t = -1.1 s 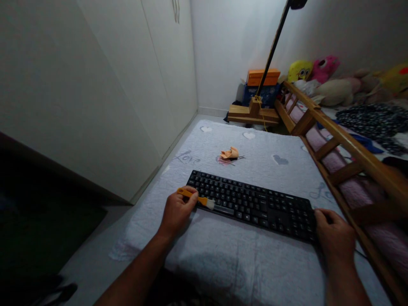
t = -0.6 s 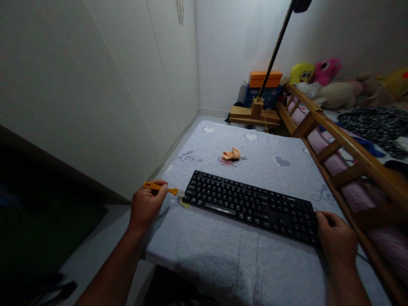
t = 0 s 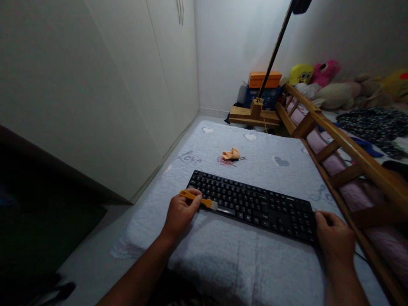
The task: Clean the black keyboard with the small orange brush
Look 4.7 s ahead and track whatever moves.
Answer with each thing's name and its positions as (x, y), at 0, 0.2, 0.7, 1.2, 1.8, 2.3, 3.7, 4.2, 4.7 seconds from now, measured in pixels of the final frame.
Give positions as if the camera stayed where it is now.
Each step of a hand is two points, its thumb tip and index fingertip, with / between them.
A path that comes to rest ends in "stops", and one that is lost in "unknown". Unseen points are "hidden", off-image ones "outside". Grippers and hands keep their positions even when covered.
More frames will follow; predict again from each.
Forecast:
small orange brush: (200, 200) (190, 197) (172, 189) (189, 197) (186, 190) (207, 195) (204, 192) (172, 184) (187, 193)
left hand: (199, 194)/(199, 196) (193, 193)/(193, 194) (175, 185)/(175, 185) (191, 191)/(191, 192) (189, 187)/(190, 187) (208, 190)/(207, 192) (205, 188)/(205, 190) (174, 181)/(174, 183) (190, 188)/(188, 189)

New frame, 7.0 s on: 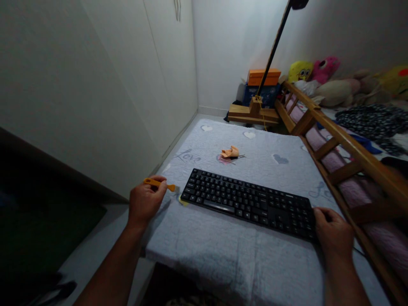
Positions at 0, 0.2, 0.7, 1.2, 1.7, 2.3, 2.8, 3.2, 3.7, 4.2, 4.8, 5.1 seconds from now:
small orange brush: (163, 185) (172, 184) (206, 189) (183, 183) (201, 174) (207, 184) (186, 174) (201, 176) (211, 185) (193, 178) (192, 174) (210, 183)
left hand: (166, 182)/(165, 184) (174, 180)/(173, 181) (207, 184)/(207, 186) (184, 179)/(183, 182) (202, 171)/(201, 173) (208, 180)/(209, 179) (186, 173)/(190, 169) (201, 173)/(202, 174) (212, 181)/(213, 183) (192, 174)/(196, 173) (193, 171)/(194, 170) (211, 180)/(211, 181)

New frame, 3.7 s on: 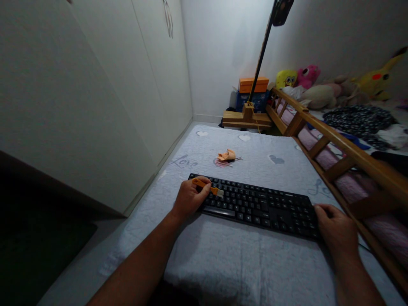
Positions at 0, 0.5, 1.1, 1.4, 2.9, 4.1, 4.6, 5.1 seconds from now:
small orange brush: (208, 189) (190, 183) (188, 178) (208, 187) (209, 183) (180, 178) (194, 180) (173, 175)
left hand: (209, 184)/(210, 186) (189, 179)/(193, 177) (189, 175)/(191, 174) (209, 183)/(208, 185) (211, 182)/(211, 182) (180, 176)/(184, 171) (194, 175)/(195, 175) (176, 173)/(179, 169)

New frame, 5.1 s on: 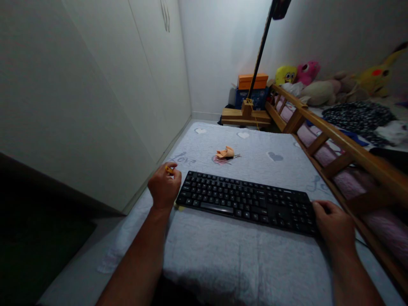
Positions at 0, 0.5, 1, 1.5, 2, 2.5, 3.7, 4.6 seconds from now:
small orange brush: (171, 173) (199, 174) (194, 172) (176, 170) (184, 170) (179, 171) (187, 171) (179, 172)
left hand: (175, 170)/(177, 166) (201, 171)/(201, 173) (195, 169)/(196, 170) (180, 167)/(181, 166) (184, 167)/(185, 167) (180, 167)/(181, 166) (187, 168)/(188, 167) (181, 168)/(183, 166)

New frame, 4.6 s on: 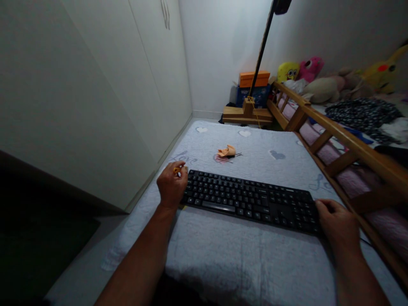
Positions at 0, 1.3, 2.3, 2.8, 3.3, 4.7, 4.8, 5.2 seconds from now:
small orange brush: (180, 171) (189, 173) (190, 173) (190, 174) (187, 173) (187, 174) (186, 173) (190, 177)
left hand: (182, 167)/(184, 165) (191, 170)/(193, 168) (190, 170)/(192, 169) (191, 171)/(193, 169) (189, 171)/(193, 169) (189, 172)/(193, 170) (188, 171)/(191, 169) (190, 173)/(193, 172)

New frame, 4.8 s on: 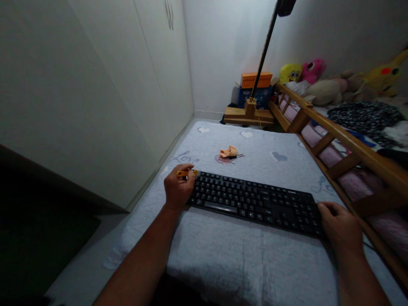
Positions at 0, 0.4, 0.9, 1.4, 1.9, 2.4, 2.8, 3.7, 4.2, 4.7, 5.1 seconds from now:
small orange brush: (189, 173) (193, 177) (188, 173) (193, 177) (180, 172) (181, 173) (185, 173) (213, 186) (215, 188) (233, 185) (229, 192)
left hand: (191, 171)/(194, 169) (193, 173)/(196, 172) (189, 171)/(192, 168) (192, 172)/(195, 172) (181, 170)/(184, 166) (183, 171)/(186, 167) (185, 170)/(188, 167) (215, 186)/(216, 189) (212, 185)/(213, 186) (203, 180)/(208, 181) (197, 170)/(200, 169)
right hand: (319, 205)/(318, 207) (319, 205)/(318, 207) (319, 204)/(318, 207) (319, 205)/(317, 207) (319, 205)/(318, 207) (329, 206)/(330, 206) (320, 198)/(318, 197) (221, 190)/(219, 194) (222, 191)/(220, 196) (230, 188)/(225, 190) (226, 192)/(223, 193)

